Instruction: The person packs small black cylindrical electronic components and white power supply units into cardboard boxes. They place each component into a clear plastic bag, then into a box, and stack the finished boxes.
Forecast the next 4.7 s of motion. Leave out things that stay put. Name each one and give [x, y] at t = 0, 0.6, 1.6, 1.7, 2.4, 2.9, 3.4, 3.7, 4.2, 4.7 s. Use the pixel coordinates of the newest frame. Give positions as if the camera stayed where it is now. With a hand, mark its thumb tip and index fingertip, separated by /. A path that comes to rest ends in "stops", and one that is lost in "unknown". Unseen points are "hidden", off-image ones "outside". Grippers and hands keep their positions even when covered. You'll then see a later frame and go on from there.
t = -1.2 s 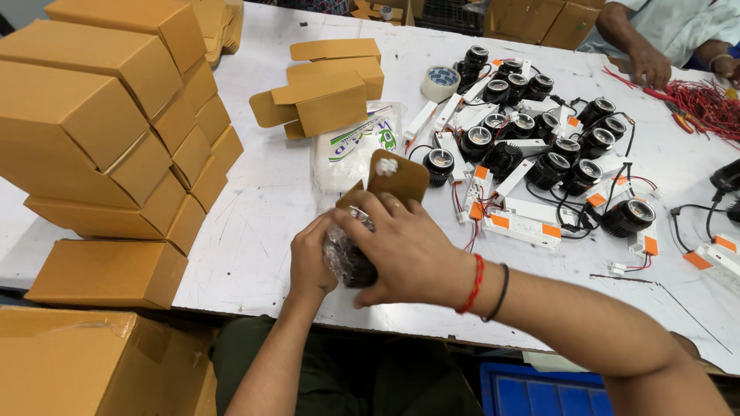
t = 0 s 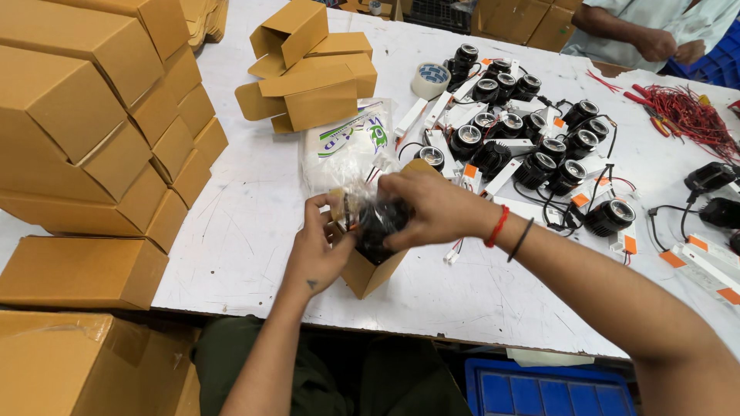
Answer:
small open cardboard box: [376, 248] [368, 249] [397, 244] [390, 244] [382, 251] [379, 247] [393, 252] stops
black cylindrical component in clear plastic bag: [379, 225] [365, 233] [404, 256] [401, 254] [385, 262] [369, 267] [394, 264] [397, 259] [388, 272] [384, 274]
white power supply unit with red wires: [348, 220] hidden [377, 258] [370, 254] [356, 262] [354, 260] [373, 248] [373, 229] [370, 251] [370, 255]
left hand: [356, 234]/[335, 202] [371, 285]/[372, 224] [397, 287]/[372, 229] [399, 287]/[372, 229] [397, 291]/[367, 231] [395, 290]/[368, 240] [397, 291]/[367, 235] [396, 292]/[368, 235] [396, 293]/[369, 231] [391, 293]/[374, 226]
right hand: [389, 250]/[382, 202] [386, 253]/[400, 233] [429, 242]/[416, 236] [424, 243]/[410, 234] [409, 252]/[405, 243] [363, 261]/[378, 259] [376, 234]/[376, 240] [405, 204]/[399, 205] [396, 236]/[401, 224] [382, 258]/[382, 250]

